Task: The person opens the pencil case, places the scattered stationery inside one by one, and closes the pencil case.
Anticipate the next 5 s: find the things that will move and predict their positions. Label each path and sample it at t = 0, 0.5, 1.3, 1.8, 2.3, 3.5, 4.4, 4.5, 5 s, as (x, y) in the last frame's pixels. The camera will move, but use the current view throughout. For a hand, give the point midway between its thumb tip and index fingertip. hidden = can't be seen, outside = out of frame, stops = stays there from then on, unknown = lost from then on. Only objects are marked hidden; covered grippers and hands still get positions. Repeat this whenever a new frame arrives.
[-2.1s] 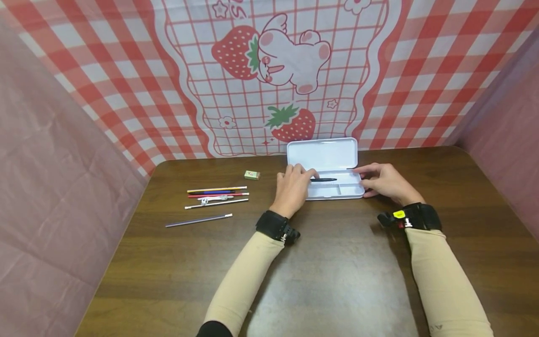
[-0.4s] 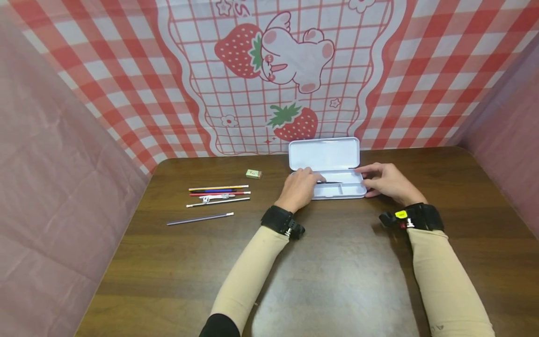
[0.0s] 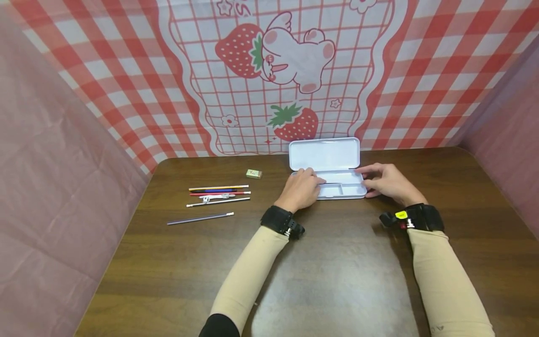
left hand: (326, 183) (327, 181) (329, 179) (325, 182) (314, 186) (281, 190) (260, 183) (257, 183) (244, 182)

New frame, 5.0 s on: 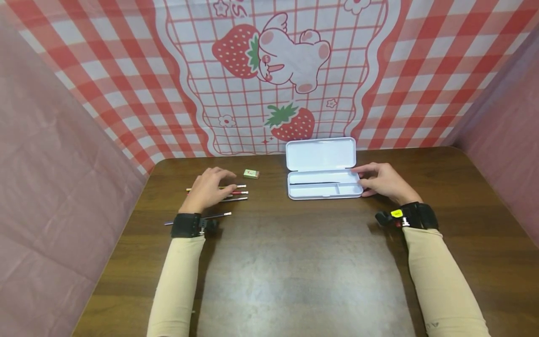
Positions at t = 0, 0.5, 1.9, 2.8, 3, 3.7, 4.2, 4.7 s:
yellow pencil: (239, 185) (239, 185) (217, 188) (217, 189) (217, 189) stops
left hand: (241, 182) (227, 181) (222, 187) stops

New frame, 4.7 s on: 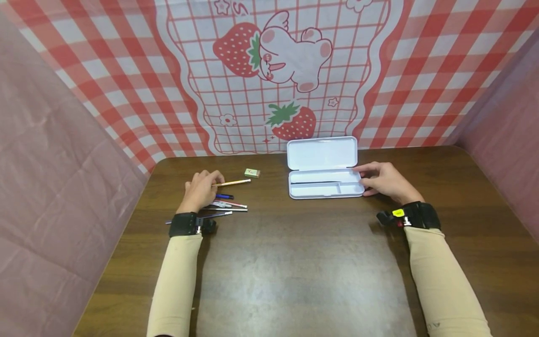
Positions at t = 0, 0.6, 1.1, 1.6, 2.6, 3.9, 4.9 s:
yellow pencil: (221, 184) (222, 185) (223, 181) (224, 179) (227, 177) (247, 177) (269, 174)
left hand: (225, 185) (226, 185) (227, 182) (228, 179) (231, 177) (252, 177) (273, 174)

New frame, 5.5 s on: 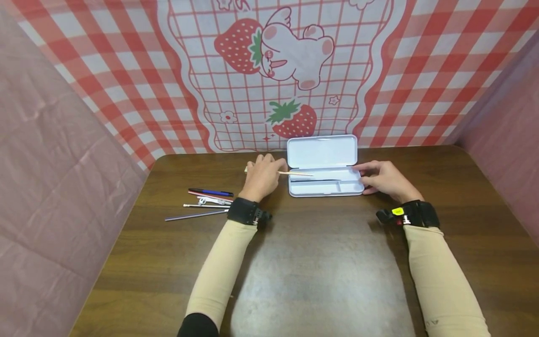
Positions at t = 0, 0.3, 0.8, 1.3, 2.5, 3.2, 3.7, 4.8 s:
yellow pencil: (283, 173) (290, 173) (302, 174) (313, 175) (325, 173) (324, 178) stops
left hand: (286, 172) (293, 172) (304, 171) (312, 172) (326, 172) (325, 176) (327, 177) (332, 179)

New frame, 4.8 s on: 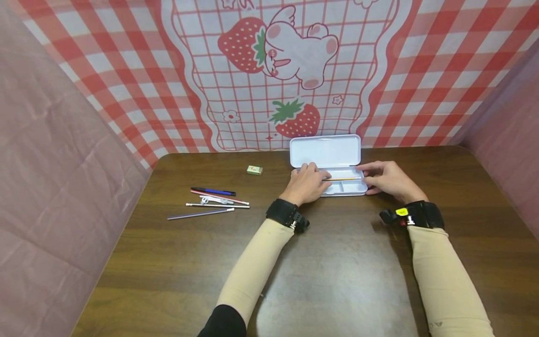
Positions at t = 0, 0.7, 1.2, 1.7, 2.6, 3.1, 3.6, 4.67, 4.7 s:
left hand: (335, 179) (335, 179) (335, 177) (333, 174) (321, 174) (311, 173) (303, 169) (284, 173) (283, 173)

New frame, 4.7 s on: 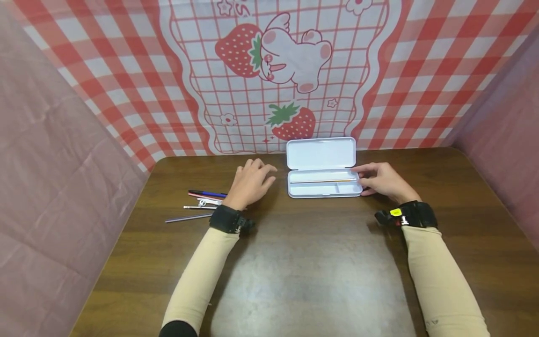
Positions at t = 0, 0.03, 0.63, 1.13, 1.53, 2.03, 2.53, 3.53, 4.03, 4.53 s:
left hand: (280, 175) (280, 175) (265, 177) (252, 178) (242, 179) (229, 181) (214, 182) (218, 192) stops

